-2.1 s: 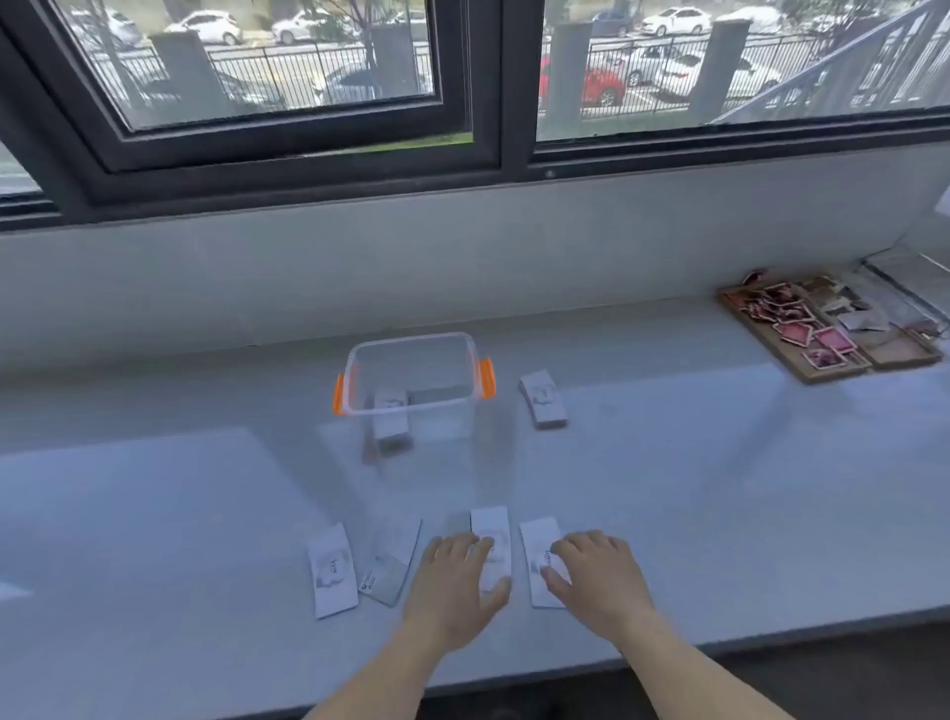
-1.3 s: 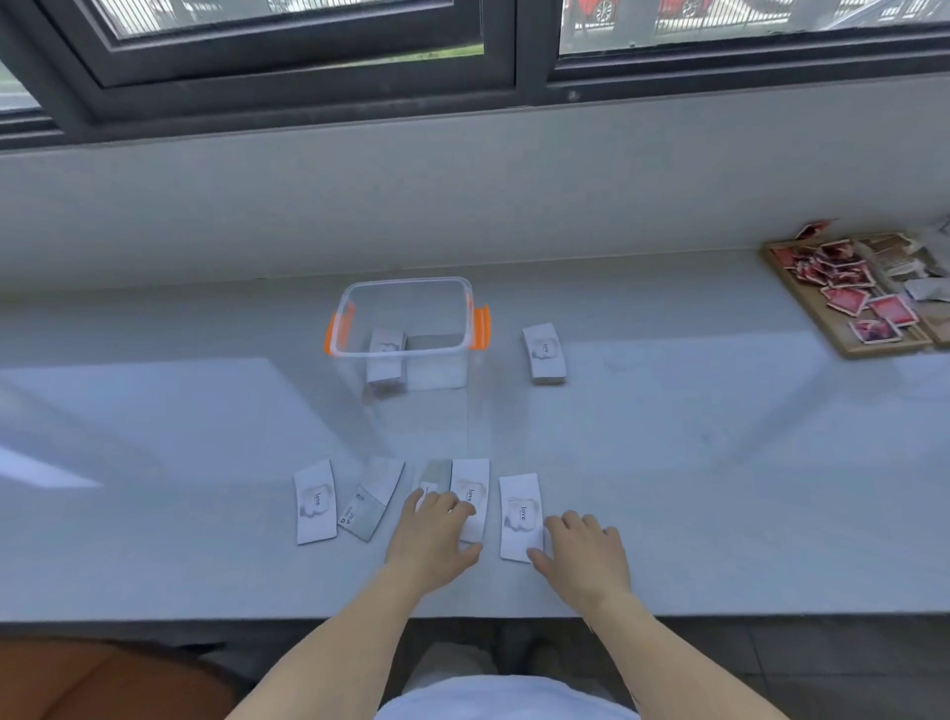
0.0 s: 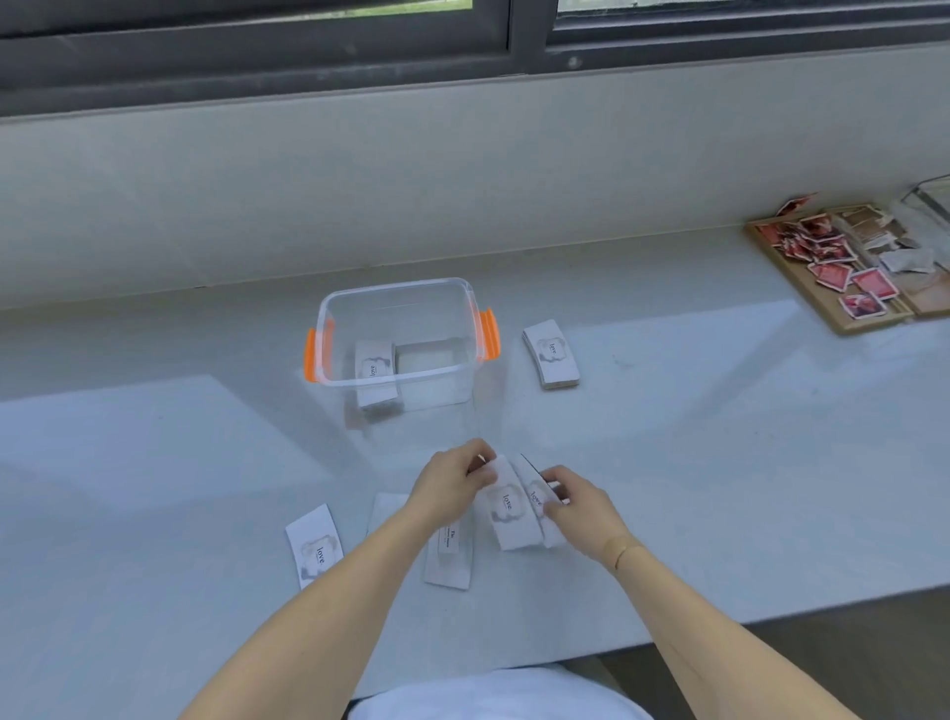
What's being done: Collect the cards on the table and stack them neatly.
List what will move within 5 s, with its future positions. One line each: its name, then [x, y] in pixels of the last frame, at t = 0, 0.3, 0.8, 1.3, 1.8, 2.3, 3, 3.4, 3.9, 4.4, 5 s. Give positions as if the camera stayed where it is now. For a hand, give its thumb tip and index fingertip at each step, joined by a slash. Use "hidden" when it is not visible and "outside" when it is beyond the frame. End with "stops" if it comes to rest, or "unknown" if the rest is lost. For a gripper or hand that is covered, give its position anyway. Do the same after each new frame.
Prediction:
white love card: [540, 499] [522, 476] [511, 489] [510, 491] [507, 498] hidden hidden hidden hidden hidden hidden
white love card: [508, 503] [515, 485] [509, 494] [508, 496] [505, 502] hidden hidden hidden hidden hidden hidden
grey-backed card: [450, 545] [450, 545] [450, 545] [450, 538] [429, 440] [503, 492] hidden hidden hidden hidden hidden
grey-backed card: [384, 514] [384, 514] [384, 514] [384, 514] [384, 514] [384, 514] [384, 514] [386, 547] [434, 448] [501, 504] hidden
left hand: [490, 471]/[489, 468] [491, 467]/[479, 468] [477, 516]/[472, 467] [457, 556]/[462, 478] [413, 438]/[421, 424] [484, 503]/[502, 489] [420, 546]/[441, 470] [395, 562]/[413, 487] [412, 444]/[418, 432] [475, 518]/[509, 497] [393, 520]/[407, 485]
right hand: [545, 497]/[533, 487] [530, 497]/[522, 472] [559, 515]/[522, 476] [548, 515]/[519, 477] [544, 515]/[522, 492] [529, 522]/[524, 480] [526, 507]/[523, 500] [524, 506]/[517, 490] [513, 515]/[523, 458] [514, 538]/[523, 471] [528, 528]/[524, 509]

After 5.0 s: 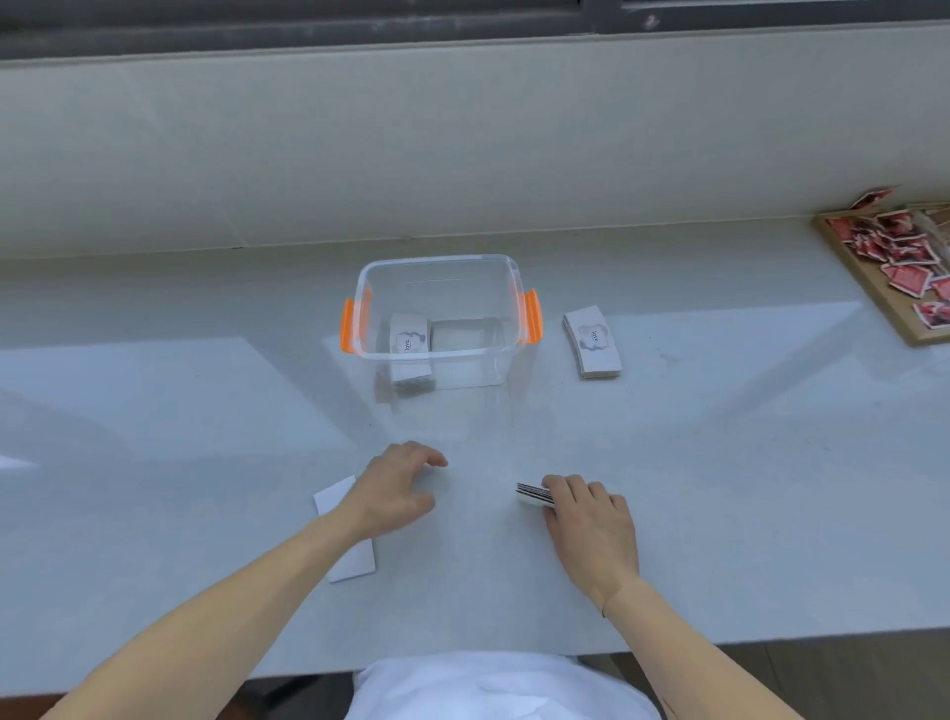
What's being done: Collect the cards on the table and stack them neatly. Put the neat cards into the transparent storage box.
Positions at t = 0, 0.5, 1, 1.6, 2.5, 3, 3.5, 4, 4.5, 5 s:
white love card: [347, 543] [347, 538] [446, 450] [544, 485] hidden hidden hidden hidden hidden hidden
left hand: [421, 499]/[436, 465] [351, 553]/[369, 478] [409, 427]/[425, 427] [512, 498]/[546, 480] [534, 504]/[539, 486] [523, 474]/[545, 461] [519, 498]/[528, 425] [524, 527]/[542, 455] [523, 509]/[524, 440] [596, 458]/[598, 442]
right hand: [557, 519]/[554, 500] [553, 501]/[550, 484] [551, 499]/[549, 463] [547, 520]/[558, 453] [551, 520]/[557, 506] [528, 486]/[532, 469] [521, 492]/[522, 478] [519, 492]/[524, 488] [522, 482]/[529, 474] [602, 459]/[594, 447]

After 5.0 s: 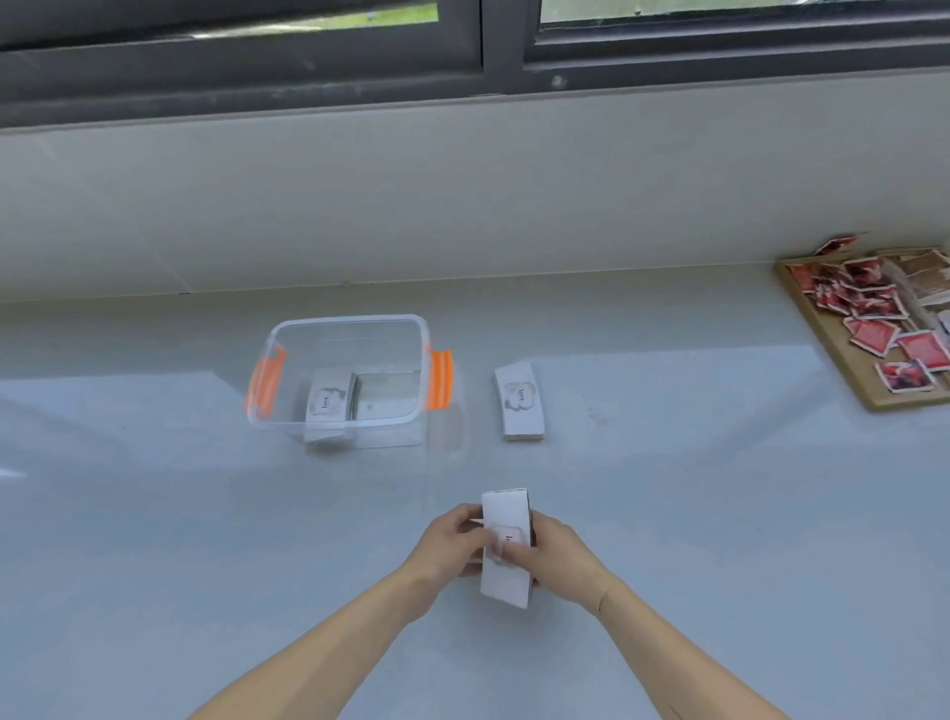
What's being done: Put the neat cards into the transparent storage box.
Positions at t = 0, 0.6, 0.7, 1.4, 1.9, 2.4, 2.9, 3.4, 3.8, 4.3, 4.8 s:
stack of white love cards: [520, 401] [520, 401] [520, 401] [519, 391] [522, 435] [469, 519] [380, 547] [380, 548] [375, 551] [381, 551] [385, 550]
left hand: [493, 537]/[500, 518] [502, 400]/[500, 393] [504, 389]/[500, 383] [509, 391]/[501, 396] [511, 452]/[521, 448] [445, 554]/[432, 520] [357, 572]/[371, 517] [363, 571]/[366, 504] [280, 588]/[275, 506] [330, 595]/[336, 513] [343, 588]/[346, 505]
right hand: [499, 539]/[498, 522] [539, 401]/[531, 387] [537, 388]/[529, 377] [522, 392]/[546, 378] [516, 443]/[530, 427] [489, 541]/[470, 505] [401, 564]/[381, 532] [382, 572]/[387, 532] [386, 573]/[386, 540] [390, 580]/[388, 543] [393, 580]/[395, 548]

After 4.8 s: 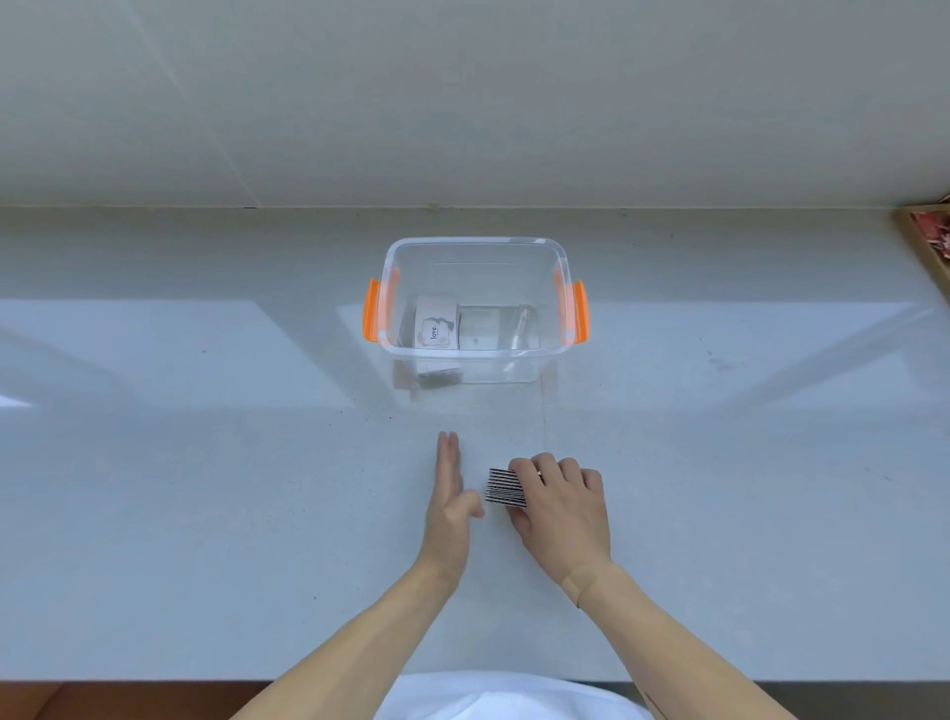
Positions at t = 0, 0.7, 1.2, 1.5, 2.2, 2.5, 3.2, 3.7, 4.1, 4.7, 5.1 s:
stack of white love cards: [511, 487] [543, 501] [563, 504] [564, 492] [559, 498] [551, 498] [538, 503] [504, 498] [498, 498] [496, 500] [485, 496]
left hand: [491, 522]/[473, 440] [527, 522]/[545, 451] [523, 528]/[541, 465] [522, 511]/[543, 450] [516, 518]/[536, 453] [513, 518]/[533, 454] [502, 524]/[524, 486] [484, 517]/[487, 488] [463, 522]/[474, 494] [455, 517]/[474, 489] [465, 512]/[470, 478]
right hand: [523, 516]/[525, 485] [540, 509]/[540, 466] [619, 537]/[651, 473] [614, 501]/[628, 467] [607, 485]/[605, 460] [585, 484]/[586, 458] [536, 511]/[539, 483] [522, 518]/[513, 488] [517, 524]/[511, 497] [500, 532]/[508, 493] [495, 516]/[495, 485]

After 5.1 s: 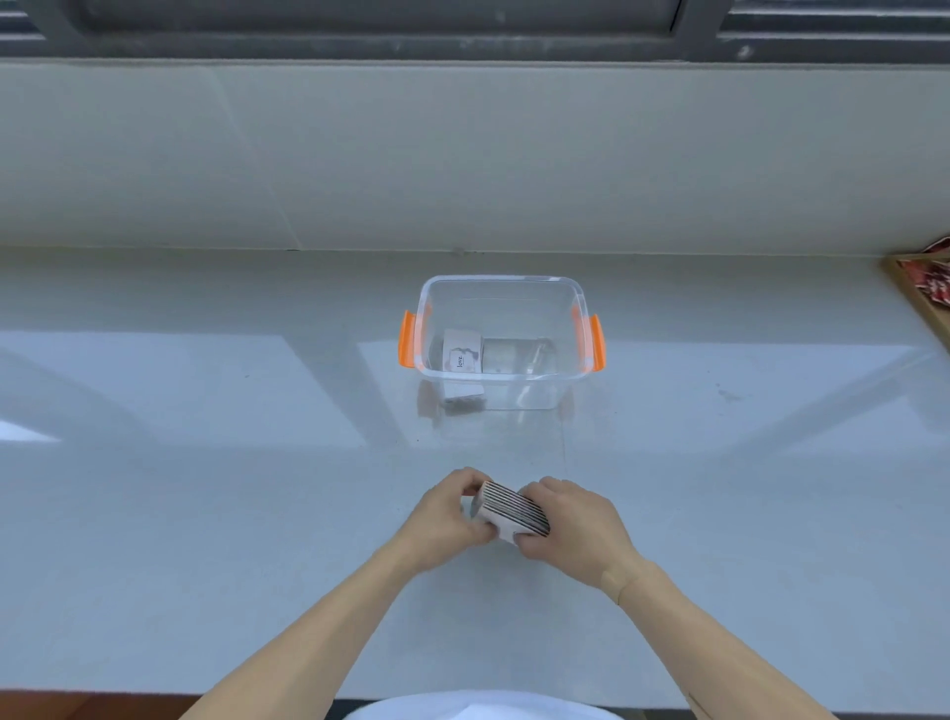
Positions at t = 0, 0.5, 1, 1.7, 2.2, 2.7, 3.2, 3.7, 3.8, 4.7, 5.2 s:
stack of white love cards: [511, 512] [509, 510] [523, 520] [508, 498] [519, 437] [517, 300] [525, 353] [531, 357] stops
left hand: [492, 527]/[496, 495] [497, 522]/[505, 473] [516, 567]/[518, 484] [505, 522]/[490, 440] [506, 439]/[509, 415] [508, 302]/[503, 305] [524, 349]/[516, 357] [530, 359]/[527, 356] [536, 357]/[533, 359] [536, 361]/[519, 362] [535, 358]/[521, 374]
right hand: [520, 531]/[520, 503] [498, 532]/[510, 498] [498, 534]/[509, 500] [506, 510]/[518, 489] [514, 434]/[506, 413] [588, 276]/[589, 261] [547, 317]/[553, 283] [552, 320]/[555, 280] stops

